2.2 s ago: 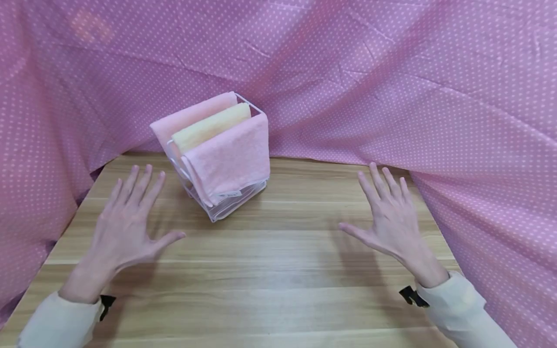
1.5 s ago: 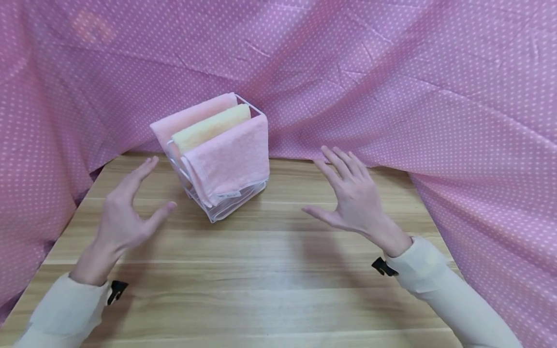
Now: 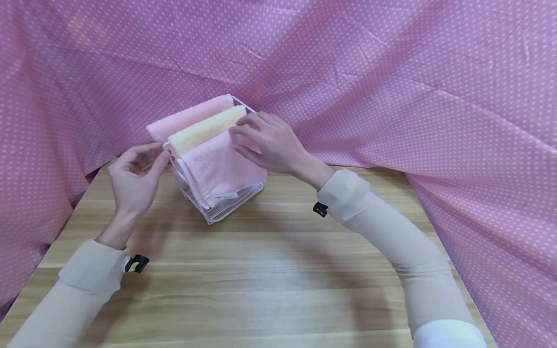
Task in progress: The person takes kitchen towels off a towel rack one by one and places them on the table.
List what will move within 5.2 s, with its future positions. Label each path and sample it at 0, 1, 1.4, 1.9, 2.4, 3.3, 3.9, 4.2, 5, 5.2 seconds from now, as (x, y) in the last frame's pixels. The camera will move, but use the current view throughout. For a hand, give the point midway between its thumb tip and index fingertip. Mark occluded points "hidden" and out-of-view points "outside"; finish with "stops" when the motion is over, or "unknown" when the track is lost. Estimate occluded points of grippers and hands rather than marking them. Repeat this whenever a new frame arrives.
light pink towel with white label: (225, 165) (222, 166) (223, 161) (224, 156) (232, 146) (251, 120) (287, 116) (310, 129) (311, 165) (310, 173)
right hand: (229, 140) (219, 141) (222, 132) (229, 123) (242, 114) (274, 86) (310, 79) (326, 95) (321, 143) (318, 152)

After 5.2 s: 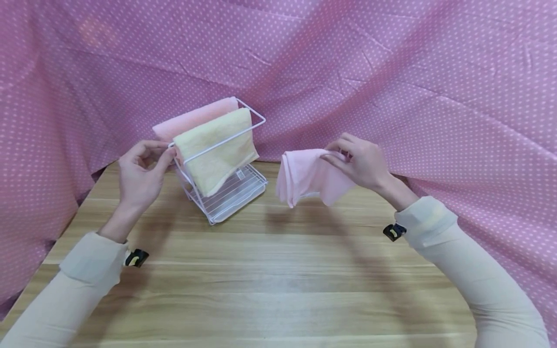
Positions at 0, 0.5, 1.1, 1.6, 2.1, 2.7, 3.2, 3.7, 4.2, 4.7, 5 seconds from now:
light pink towel with white label: (313, 176) (313, 195) (313, 208) (311, 203) (308, 198) (304, 196) (304, 195) (304, 197) stops
right hand: (321, 156) (319, 175) (314, 189) (311, 179) (306, 172) (301, 171) (300, 170) (299, 171) (297, 161) (293, 143) (283, 132)

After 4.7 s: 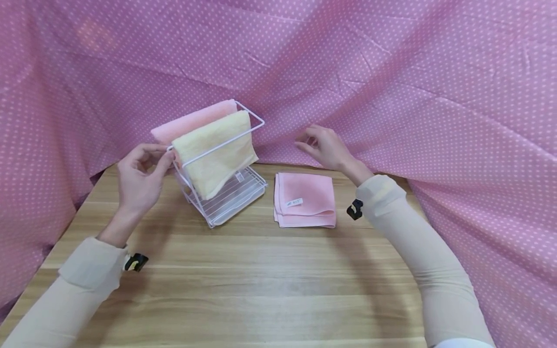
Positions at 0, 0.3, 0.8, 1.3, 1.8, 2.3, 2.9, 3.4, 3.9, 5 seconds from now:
pale yellow towel: (214, 152) (214, 152) (214, 152) (214, 152) (214, 152) (213, 154) (213, 154) (213, 152) (214, 149) (216, 127)
right hand: (292, 145) (282, 134) (254, 128) (223, 133) (213, 132) (206, 130) (206, 130) (208, 128) (210, 125) (220, 99)

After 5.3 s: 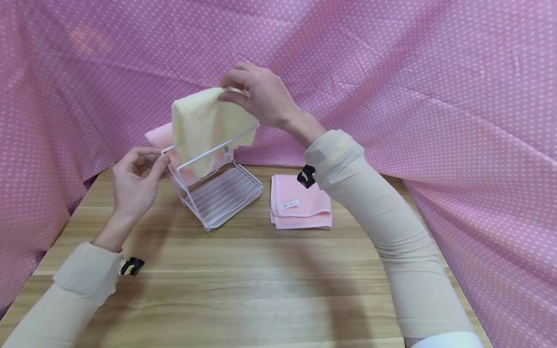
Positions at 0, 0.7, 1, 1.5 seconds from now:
pale yellow towel: (211, 125) (222, 110) (232, 104) (261, 107)
right hand: (217, 95) (237, 80) (252, 74) (280, 67)

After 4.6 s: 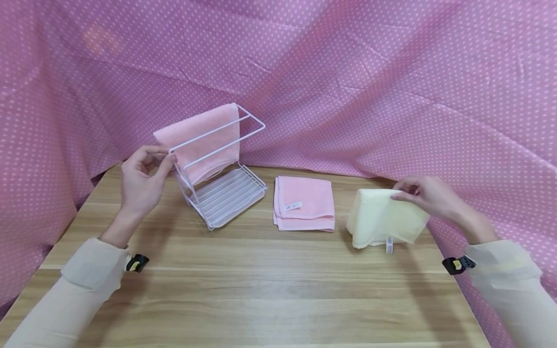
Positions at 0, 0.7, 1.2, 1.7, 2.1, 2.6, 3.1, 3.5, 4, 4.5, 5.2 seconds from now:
pale yellow towel: (386, 217) (393, 219) (384, 216) (379, 212) (376, 209) (374, 212) (395, 211) stops
right hand: (388, 196) (377, 191) (372, 187) (366, 182) (360, 182) (358, 187) (358, 179) (346, 164) (318, 148) (272, 133) (218, 123)

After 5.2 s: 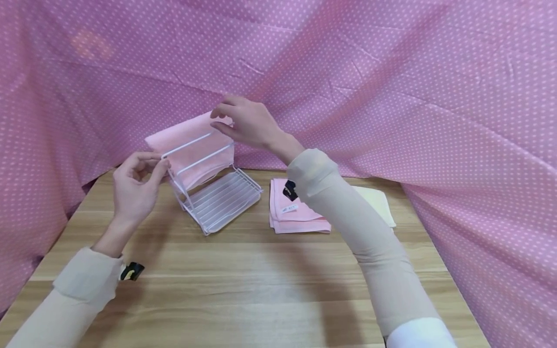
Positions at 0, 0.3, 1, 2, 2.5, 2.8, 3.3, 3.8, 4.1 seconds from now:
peach pink towel: (196, 149) (196, 149) (195, 151) (193, 149) (192, 139) (193, 132) (198, 123) (204, 114) (209, 106)
right hand: (209, 123) (198, 123) (182, 128) (184, 124) (189, 112) (194, 105) (205, 96) (217, 87) (225, 82)

